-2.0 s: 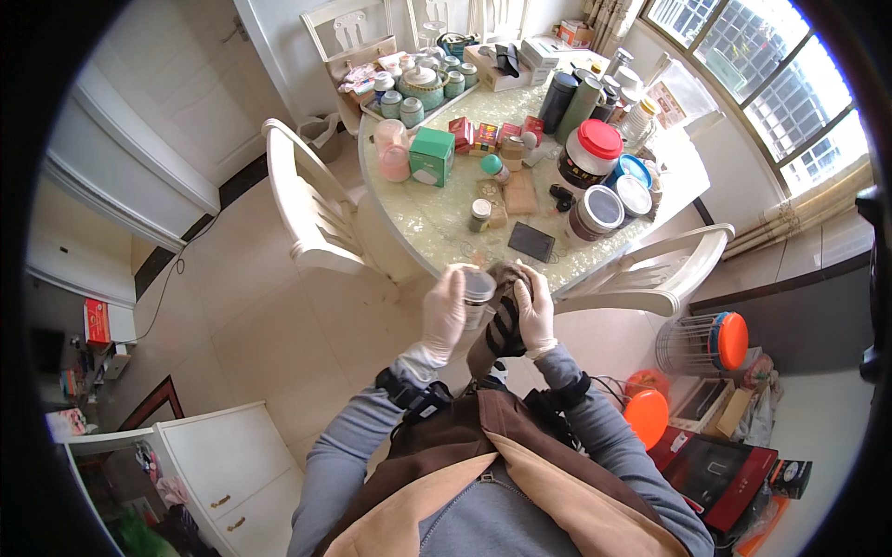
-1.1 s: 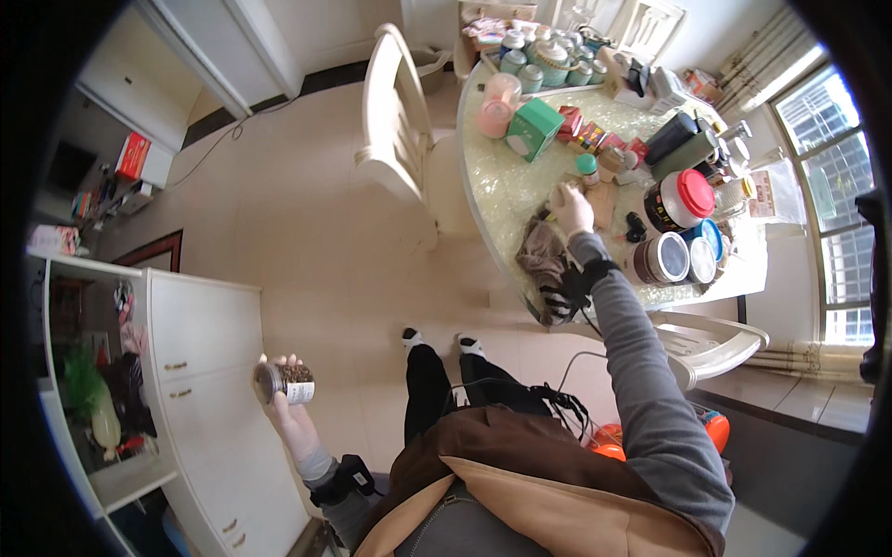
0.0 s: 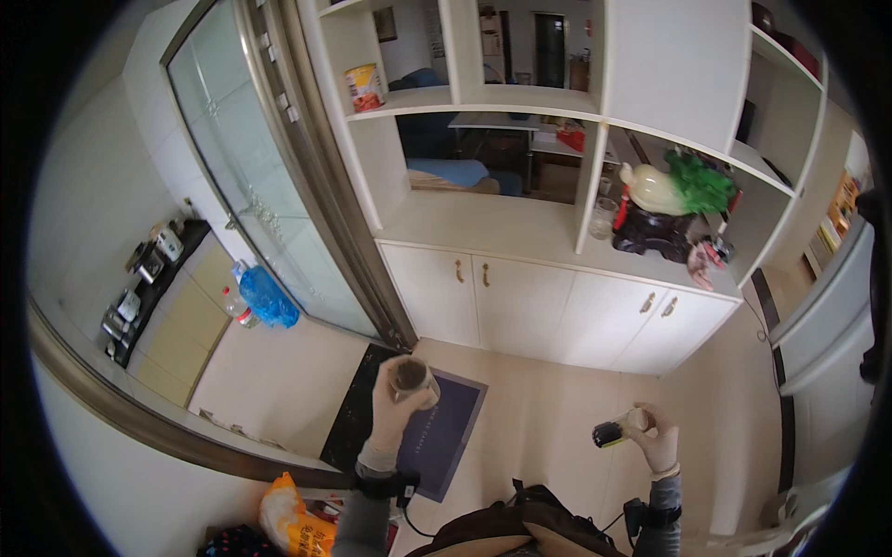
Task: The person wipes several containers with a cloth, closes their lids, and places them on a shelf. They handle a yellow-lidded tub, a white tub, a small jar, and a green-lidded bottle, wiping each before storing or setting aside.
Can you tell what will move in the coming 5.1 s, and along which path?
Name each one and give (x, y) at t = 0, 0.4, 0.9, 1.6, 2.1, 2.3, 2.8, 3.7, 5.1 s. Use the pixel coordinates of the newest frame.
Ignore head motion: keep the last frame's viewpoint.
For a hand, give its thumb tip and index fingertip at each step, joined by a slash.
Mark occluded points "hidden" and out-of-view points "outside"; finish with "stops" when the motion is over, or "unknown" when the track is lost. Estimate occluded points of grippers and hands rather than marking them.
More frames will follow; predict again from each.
small clear jar with grey lid and white label: (415, 382) (387, 227) (353, 93) (357, 62) (356, 61) (356, 61) (434, 81) (401, 99) (386, 96)
small white-lidded glass jar with dark contents: (619, 427) (560, 319) (515, 234) (506, 240) (515, 248) (521, 252) (532, 258) (530, 265) (492, 205)
left hand: (429, 389)/(413, 360) (393, 239)/(381, 213) (355, 87)/(340, 84) (360, 51)/(358, 55) (360, 56)/(353, 58) (361, 58)/(353, 58) (439, 86)/(435, 79) (408, 99)/(390, 83) (432, 201)/(444, 181)
right hand: (622, 430)/(636, 402) (568, 326)/(572, 302) (524, 243)/(531, 222) (513, 247)/(529, 235) (522, 257)/(538, 244) (528, 261)/(544, 248) (540, 268)/(556, 256) (537, 275)/(553, 260) (492, 219)/(507, 200)

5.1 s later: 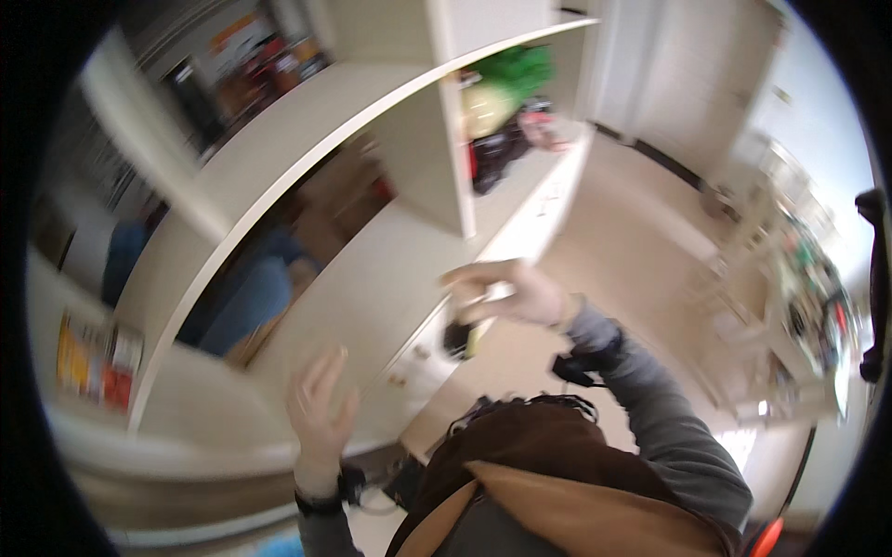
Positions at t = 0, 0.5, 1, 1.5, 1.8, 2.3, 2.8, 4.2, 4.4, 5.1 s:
small white-lidded glass jar with dark contents: (466, 319) (576, 358) (721, 336) (778, 351) (817, 344) (852, 342) (825, 349) hidden hidden hidden
green-lidded bottle: hidden hidden hidden (807, 281) (807, 281) (807, 281) (807, 281) (807, 281) (807, 281) (822, 258)
left hand: (353, 392)/(334, 355) (433, 355)/(432, 338) (599, 261)/(591, 254) (691, 196)/(687, 194) (752, 193)/(752, 192) (767, 204)/(763, 201) (790, 211)/(782, 207) (795, 298)/(787, 285) (797, 297)/(791, 290) (801, 271)/(805, 267)
right hand: (467, 327)/(445, 285) (580, 351)/(581, 334) (721, 335)/(725, 323) (779, 347)/(786, 351) (818, 345)/(823, 347) (853, 343)/(857, 346) (826, 343)/(825, 348) (805, 332)/(805, 333) (795, 339)/(793, 340) (801, 311)/(801, 312)

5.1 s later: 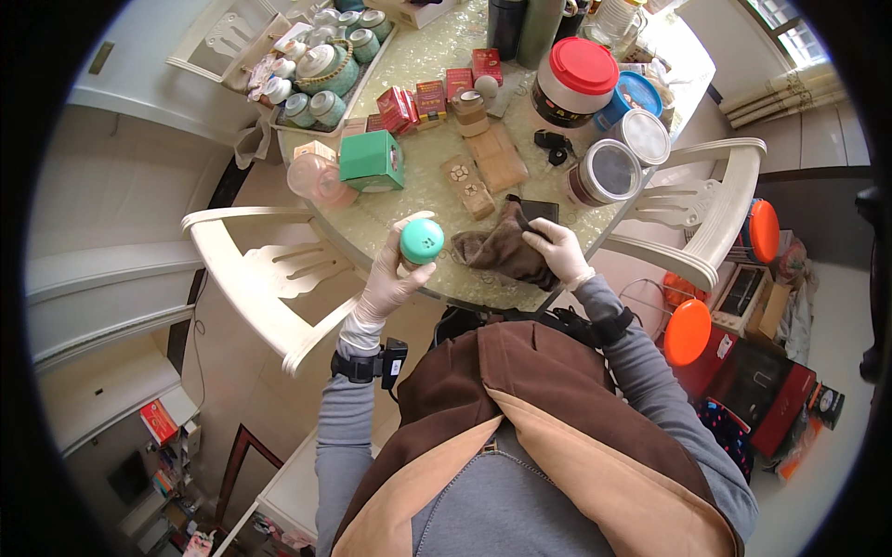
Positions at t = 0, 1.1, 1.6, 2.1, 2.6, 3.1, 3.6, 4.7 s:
brown cloth with black trim: (505, 248) (528, 282) (543, 247) (528, 266) (538, 248) (531, 249) (537, 250) (536, 263)
green-lidded bottle: (420, 244) (509, 289) (562, 309) (529, 286) (498, 264) (521, 279) (533, 285) (536, 284)
left hand: (431, 265)/(421, 217) (511, 291)/(491, 239) (525, 296)/(526, 253) (502, 285)/(500, 244) (495, 269)/(473, 227) (506, 268)/(479, 225) (510, 271)/(487, 227) (507, 265)/(498, 223)
right hand: (522, 242)/(522, 232) (515, 291)/(504, 239) (556, 238)/(517, 231) (529, 272)/(505, 237) (559, 233)/(511, 199) (543, 255)/(498, 216) (538, 246)/(506, 215) (528, 259)/(522, 212)

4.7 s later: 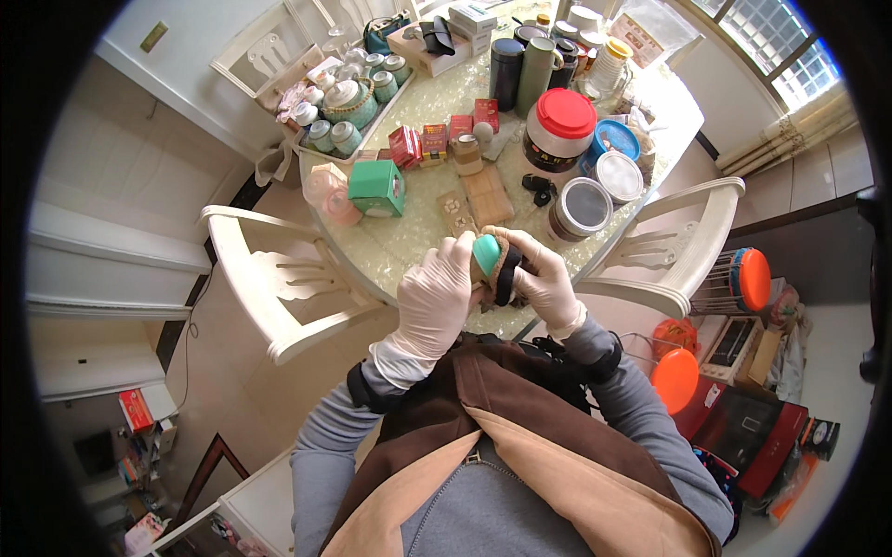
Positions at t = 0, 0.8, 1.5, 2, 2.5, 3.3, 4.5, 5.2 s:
brown cloth with black trim: (502, 272) (511, 272) (485, 261) (490, 271) (503, 273) (509, 277) (495, 272) (498, 272)
green-lidded bottle: (482, 259) (479, 260) (455, 246) (460, 255) (476, 242) (479, 255) (471, 241) (466, 245)
left hand: (478, 275)/(469, 233) (488, 265)/(475, 227) (436, 212)/(475, 224) (433, 208)/(477, 218) (434, 204)/(461, 190) (429, 203)/(473, 191) (411, 212)/(468, 191) (416, 223)/(453, 187)
right hand: (495, 268)/(493, 228) (491, 257)/(477, 223) (488, 242)/(481, 221) (486, 262)/(464, 192) (489, 269)/(475, 192) (491, 268)/(479, 200) (479, 270)/(480, 187) (479, 279)/(494, 170)

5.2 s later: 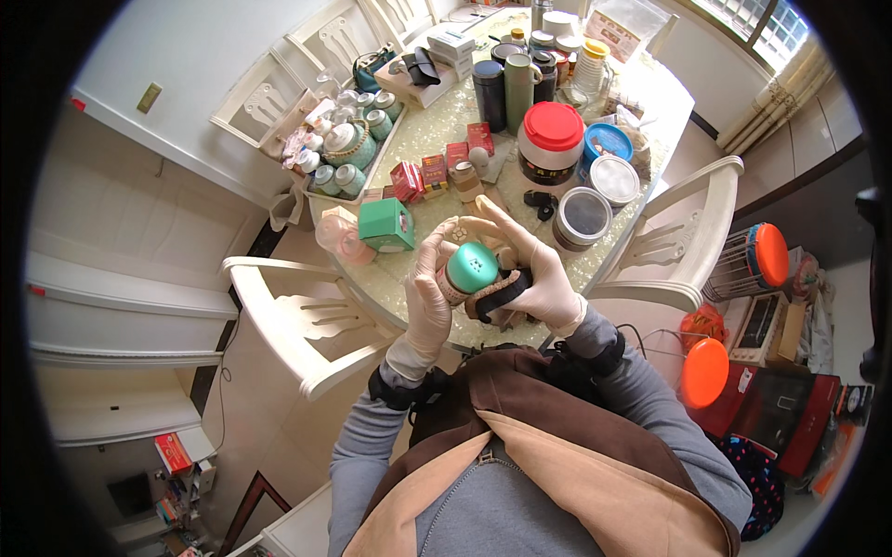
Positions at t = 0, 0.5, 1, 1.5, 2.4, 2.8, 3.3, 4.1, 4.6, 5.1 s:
brown cloth with black trim: (499, 295) (495, 305) (497, 280) (465, 273) (446, 280) (458, 298) (503, 284) (526, 285) (521, 293) (524, 281)
green-lidded bottle: (467, 273) (465, 278) (422, 258) (417, 240) (408, 237) (426, 265) (417, 272) (436, 295) stops
left hand: (416, 260)/(450, 220) (439, 255)/(446, 225) (384, 242)/(431, 228) (391, 250)/(422, 216) (424, 242)/(386, 217) (441, 287)/(429, 240) (442, 286)/(414, 261) (444, 274)/(419, 239) (468, 201)/(443, 167) (480, 217)/(458, 189)
right hand: (482, 304)/(483, 199) (476, 309)/(484, 206) (492, 271)/(488, 228) (433, 260)/(450, 198) (450, 244)/(421, 224) (455, 260)/(434, 257) (518, 243)/(509, 232) (571, 263)/(548, 255) (546, 279)/(537, 265) (552, 276)/(540, 260)

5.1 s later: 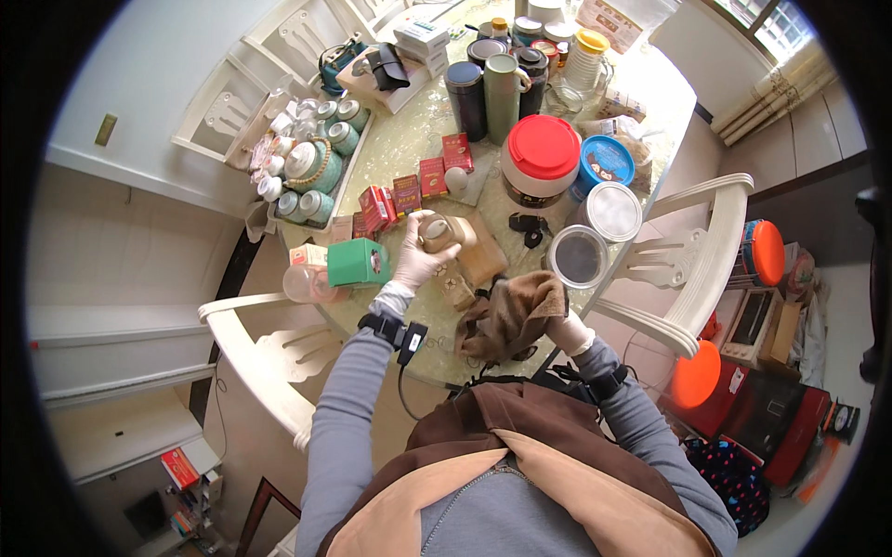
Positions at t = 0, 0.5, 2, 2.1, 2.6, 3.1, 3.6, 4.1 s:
brown cloth with black trim: (510, 316) (485, 331) (511, 334) (495, 346) (511, 347) (488, 358) (499, 353) (502, 345)
beige container with rounded lid: (443, 233) (450, 363) (472, 393) (468, 392) (463, 390) (467, 402) stops
left hand: (460, 249)/(434, 217) (468, 363)/(454, 312) (480, 384)/(466, 332) (479, 381)/(466, 331) (475, 370)/(473, 334) (479, 373)/(482, 335) (480, 384)/(477, 340) (478, 376)/(467, 337)
right hand: (541, 311)/(528, 292) (490, 357)/(467, 311) (496, 346)/(476, 310) (485, 369)/(474, 316) (504, 368)/(489, 323) (487, 372)/(471, 323) (493, 366)/(474, 329) (491, 333)/(471, 312)

